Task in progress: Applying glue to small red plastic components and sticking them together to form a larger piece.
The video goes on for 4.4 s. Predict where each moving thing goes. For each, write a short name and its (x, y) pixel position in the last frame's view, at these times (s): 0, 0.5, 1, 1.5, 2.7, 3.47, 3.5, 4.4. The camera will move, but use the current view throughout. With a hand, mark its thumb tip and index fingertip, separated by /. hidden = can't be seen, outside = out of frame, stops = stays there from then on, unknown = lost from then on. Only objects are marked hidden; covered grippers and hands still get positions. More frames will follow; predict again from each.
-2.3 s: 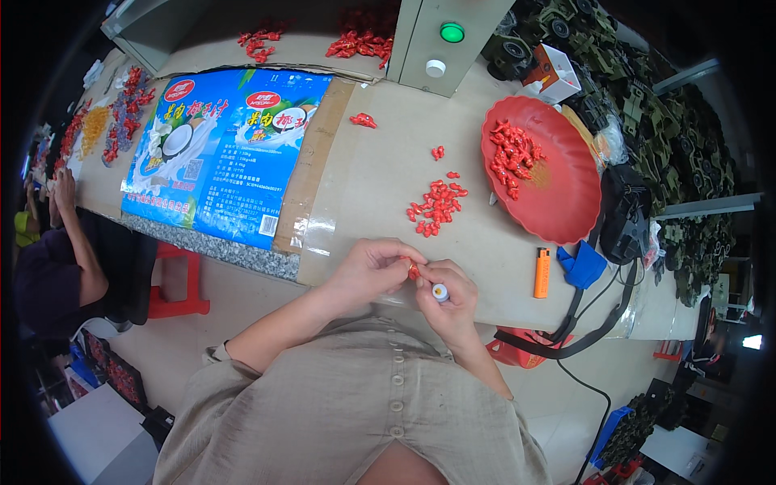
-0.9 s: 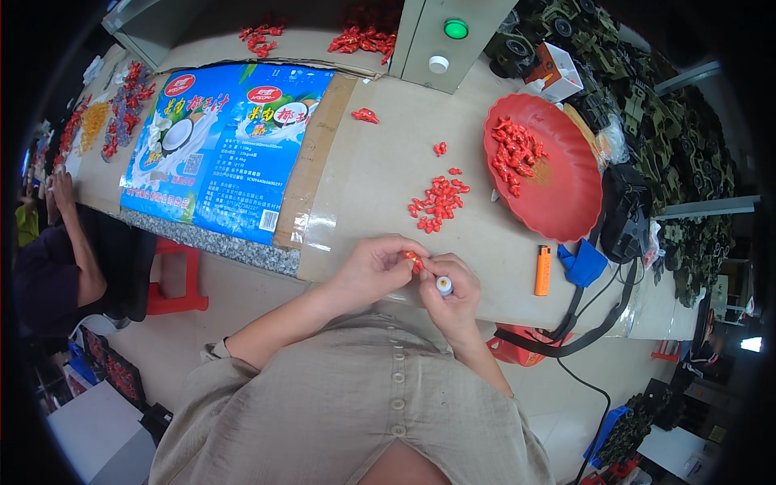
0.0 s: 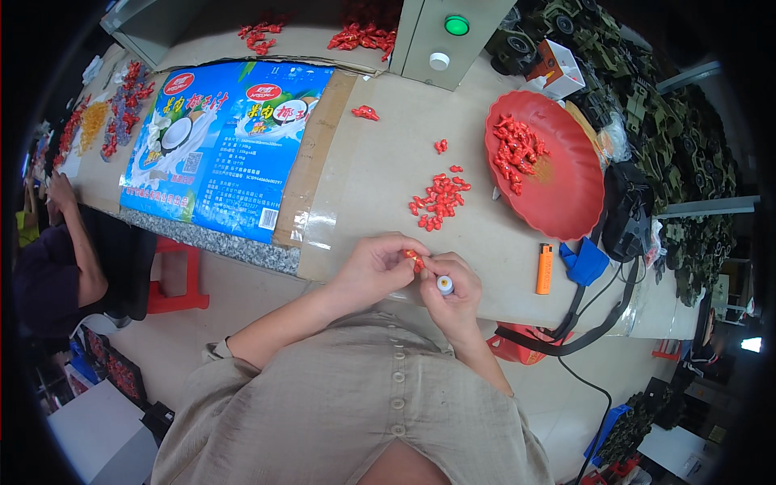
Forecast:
small white glue bottle with yellow nozzle: (445, 285) (443, 288) (441, 293) (446, 285) (454, 271) (455, 273) (455, 273) (456, 248)
left hand: (416, 266)/(430, 258) (411, 258)/(429, 258) (410, 265)/(427, 263) (412, 266)/(433, 256) (413, 236)/(420, 239) (415, 240)/(422, 239) (415, 240)/(422, 239) (417, 251)/(424, 242)
right hand: (425, 280)/(427, 263) (423, 282)/(427, 266) (420, 284)/(425, 270) (425, 279)/(427, 264) (429, 260)/(429, 254) (430, 263)/(432, 256) (431, 263)/(431, 257) (430, 252)/(431, 252)

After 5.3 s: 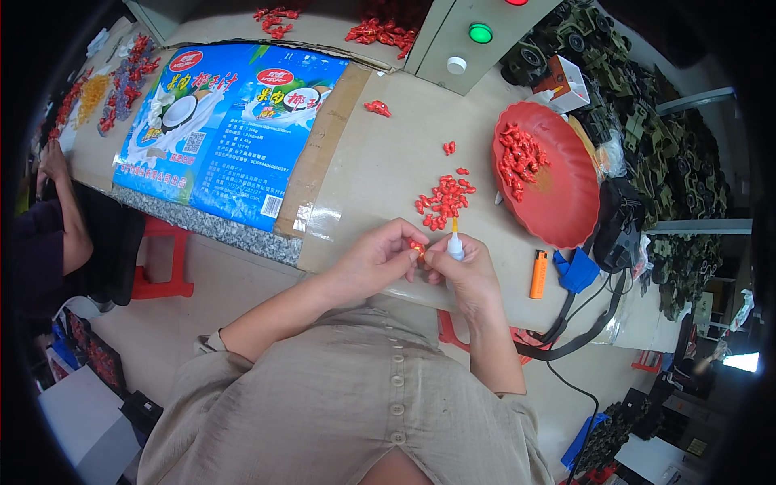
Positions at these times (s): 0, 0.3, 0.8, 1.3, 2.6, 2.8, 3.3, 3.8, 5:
small white glue bottle with yellow nozzle: (455, 247) (456, 247) (457, 244) (456, 244) (456, 248) (456, 246) (487, 191) (461, 197) (478, 242)
red plastic toy assembly: (417, 250) (418, 251) (419, 246) (419, 242) (418, 240) (418, 239) (407, 202) (436, 129) (439, 133)
red plastic toy assembly: (378, 108) (378, 108) (378, 108) (378, 108) (378, 108) (378, 108) (378, 108) (378, 108) (399, 206)
left hand: (417, 257)/(426, 248) (417, 259)/(427, 249) (421, 250)/(428, 242) (422, 250)/(432, 239) (424, 250)/(432, 239) (423, 248)/(431, 237) (403, 206)/(407, 195) (439, 132)/(433, 123) (410, 217)/(420, 197)
right hand: (429, 255)/(432, 255) (430, 256)/(434, 256) (433, 249)/(433, 250) (432, 248)/(432, 249) (432, 251)/(431, 250) (431, 250)/(430, 249) (469, 179)/(466, 166) (442, 199)/(430, 189) (486, 249)/(479, 222)

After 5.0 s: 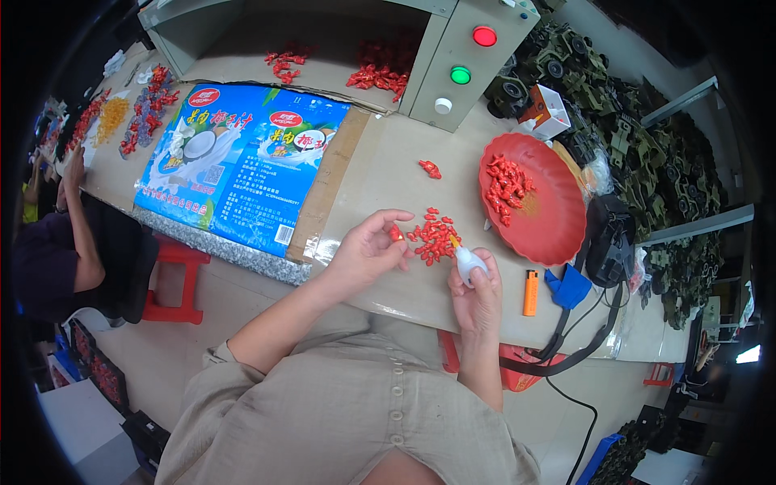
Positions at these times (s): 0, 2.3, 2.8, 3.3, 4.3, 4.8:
red plastic toy assembly: (395, 234) (410, 248) stops
left hand: (407, 244)/(415, 227) (416, 259)/(412, 242) stops
right hand: (476, 271)/(470, 248) (460, 280)/(471, 266) (459, 281)/(470, 267) unknown

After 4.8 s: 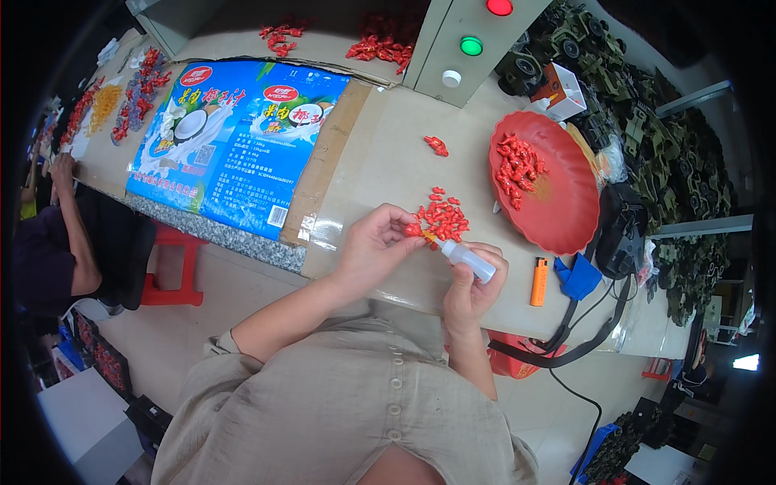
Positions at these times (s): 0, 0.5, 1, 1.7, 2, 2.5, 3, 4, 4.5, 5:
small white glue bottle with yellow nozzle: (469, 261) (469, 260) (464, 263) (475, 260) (484, 254) (483, 251) (471, 259) stops
left hand: (419, 241)/(415, 224) (419, 240)/(414, 223) (417, 242)/(413, 225) (420, 243)/(414, 223) (417, 240)/(413, 214) (401, 224)/(413, 228) (401, 223)/(416, 236) (399, 222)/(412, 232) (403, 236)/(409, 228) (403, 237)/(408, 226)
right hand: (462, 268)/(478, 253) (464, 267)/(478, 252) (457, 269)/(474, 255) (470, 267)/(480, 252) (494, 261)/(491, 246) (500, 256)/(488, 244) (475, 267)/(479, 250) (473, 264)/(475, 250) stops

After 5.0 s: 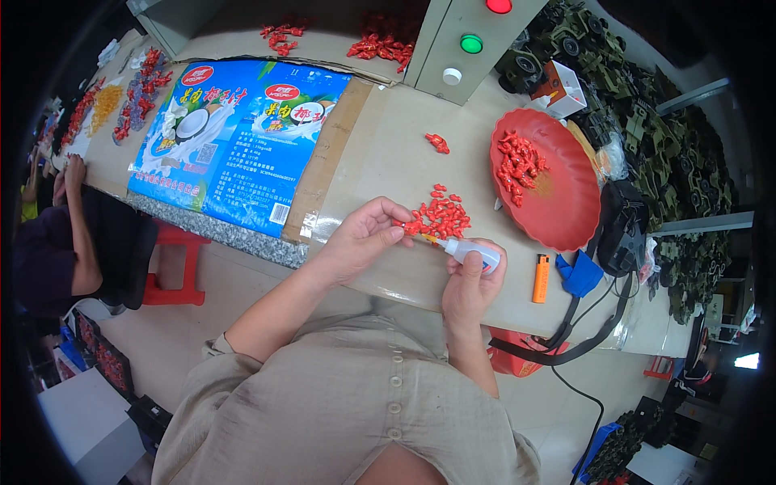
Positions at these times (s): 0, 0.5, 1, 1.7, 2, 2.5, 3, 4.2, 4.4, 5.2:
small white glue bottle with yellow nozzle: (473, 255) (497, 250) (495, 252) (495, 263) (477, 276) (468, 278) (464, 272) (451, 289) stops
red plastic toy assembly: (409, 228) (414, 226) (423, 251) (424, 257) (427, 263) (428, 263) (424, 257) stops
tiny red plastic part: hidden hidden hidden (467, 249) (441, 260) (435, 261) (430, 256) (425, 267) stops
left hand: (404, 235)/(409, 223) (400, 222)/(413, 220) (412, 240)/(432, 245) (416, 250)/(431, 250) (418, 254)/(432, 254) (417, 255)/(430, 253) (417, 252)/(433, 249) (417, 269)/(432, 255) stops
right hand: (478, 256)/(479, 247) (498, 256)/(508, 237) (474, 246)/(482, 241) (470, 251)/(473, 248) (450, 265)/(452, 263) (443, 265)/(442, 269) (440, 257)/(438, 258) (428, 277)/(430, 268) stops

